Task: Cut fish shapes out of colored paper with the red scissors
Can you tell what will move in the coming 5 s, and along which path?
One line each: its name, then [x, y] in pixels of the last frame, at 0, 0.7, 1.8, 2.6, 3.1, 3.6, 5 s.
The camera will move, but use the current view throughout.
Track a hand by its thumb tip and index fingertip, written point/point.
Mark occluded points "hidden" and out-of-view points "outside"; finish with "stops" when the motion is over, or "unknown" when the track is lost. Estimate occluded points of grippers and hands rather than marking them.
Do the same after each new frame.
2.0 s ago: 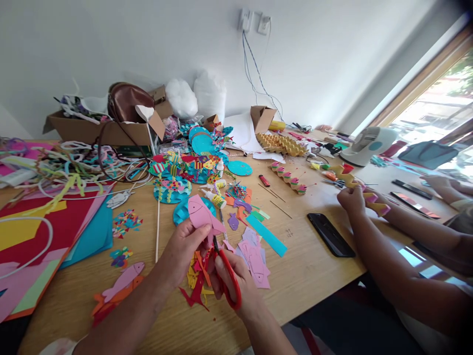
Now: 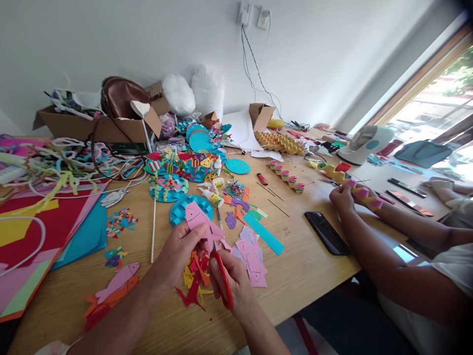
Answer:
pink paper fish: [202, 224] [204, 229] [204, 231] [205, 235] [205, 239] [206, 240] [208, 244]
right hand: [209, 255]/[214, 278] [210, 257]/[217, 280] [210, 259]/[218, 281] [211, 260]/[219, 283] [212, 262]/[221, 285] [210, 263]/[223, 285] [213, 262]/[218, 284]

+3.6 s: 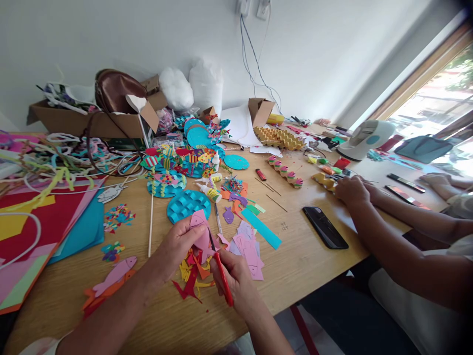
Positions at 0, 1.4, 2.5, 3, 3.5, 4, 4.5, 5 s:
pink paper fish: [202, 234] [204, 237] [202, 240] [201, 244] [201, 246] [201, 247] [202, 249] [201, 251]

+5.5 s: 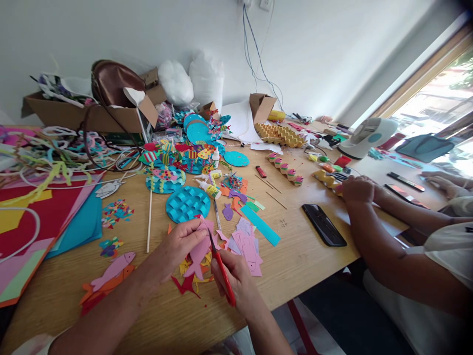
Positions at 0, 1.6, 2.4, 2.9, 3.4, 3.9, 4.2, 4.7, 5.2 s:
red scissors: [221, 267] [221, 268] [224, 272] [226, 277] [231, 284] [236, 281] [237, 240] [244, 208] [228, 206]
pink paper fish: [199, 250] [197, 256] [191, 262] [186, 263] [181, 266] [179, 257] [184, 256] [199, 212] [176, 208]
left hand: [214, 231]/[211, 239] [215, 232]/[208, 243] [215, 242]/[211, 250] [212, 248]/[204, 255] [213, 256]/[199, 263] [208, 243]/[191, 248] [209, 240]/[196, 245] [196, 211]/[194, 223] [199, 205]/[198, 208]
right hand: [209, 259]/[220, 279] [208, 259]/[218, 279] [210, 263]/[223, 283] [210, 269]/[231, 286] [216, 277]/[238, 293] [225, 274]/[235, 292] [213, 247]/[221, 243] [218, 211]/[227, 209] [201, 205]/[211, 205]

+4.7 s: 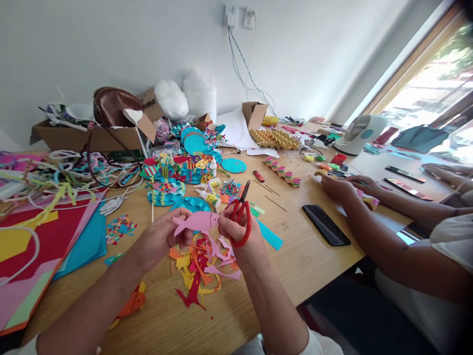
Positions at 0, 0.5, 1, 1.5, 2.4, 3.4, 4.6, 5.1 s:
red scissors: [241, 215] [225, 214] [211, 237] [204, 244] [209, 247] [211, 252] [215, 263] [215, 265]
pink paper fish: [198, 222] [176, 219] [164, 211] [166, 214] [175, 217] [175, 219] [172, 224] [171, 226]
left hand: [196, 221]/[195, 233] [198, 215]/[197, 218] [194, 204]/[191, 214] [194, 206]/[192, 210] [200, 207]/[199, 212] [200, 213]/[200, 216] [201, 223]/[198, 228] [201, 227]/[198, 232]
right hand: [217, 220]/[225, 217] [200, 215]/[209, 214] [197, 225]/[205, 240] [194, 231]/[204, 247] [197, 231]/[201, 251] [200, 236]/[206, 262] [203, 252]/[215, 270] [199, 254]/[216, 274]

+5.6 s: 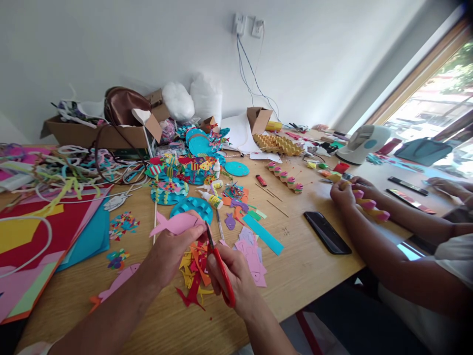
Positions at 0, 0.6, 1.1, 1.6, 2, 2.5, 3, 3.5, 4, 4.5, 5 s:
red scissors: [218, 264] [231, 226] [236, 221] [230, 228] [219, 230] [223, 254] [270, 255] [279, 268] [273, 273] stops
pink paper fish: [177, 224] [185, 229] [199, 228] [190, 248] [192, 247] [121, 281] [119, 287] stops
pink paper piece with fish outline: [254, 264] [254, 264] [254, 264] [254, 264] [254, 264] [254, 264] [254, 264] [254, 264] [262, 257] [269, 255] [267, 255]
left hand: [206, 225]/[205, 231] [210, 226]/[209, 230] [180, 220]/[180, 218] [204, 236]/[194, 246] [207, 234]/[195, 241] [139, 255]/[128, 271] unknown
right hand: [204, 250]/[218, 277] [208, 230]/[215, 226] [216, 227]/[223, 226] [213, 234]/[219, 233] [201, 240]/[210, 236] [211, 261]/[216, 259] [254, 254]/[258, 258] [270, 270]/[271, 272] [266, 274]/[265, 275] stops

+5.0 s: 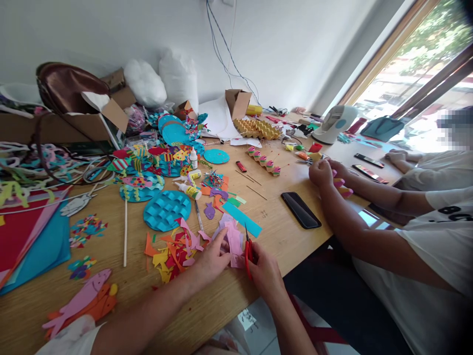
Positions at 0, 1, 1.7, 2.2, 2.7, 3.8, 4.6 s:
red scissors: [248, 253] [243, 257] [256, 247] [218, 289] [206, 276] [205, 223] [194, 275]
pink paper piece with fish outline: [235, 243] [205, 205] [162, 200] [137, 207] [139, 210] [152, 226] [113, 201]
stack of pink paper pieces: [225, 230] [225, 230] [234, 230] stops
thin pink paper offcut: [200, 263] [200, 263] [200, 263] [204, 268] [185, 267] [186, 268] [174, 267]
left hand: [232, 256]/[230, 228] [206, 214]/[205, 218] [173, 214]/[167, 206] [152, 222]/[149, 211] [153, 224]/[152, 214] [171, 238]/[175, 226] [136, 216]/[129, 212]
right hand: [244, 257]/[246, 259] [237, 253]/[238, 257] [249, 243]/[246, 240] [218, 288]/[218, 292] [211, 273]/[210, 277] [208, 223]/[207, 224] [192, 276]/[196, 278]

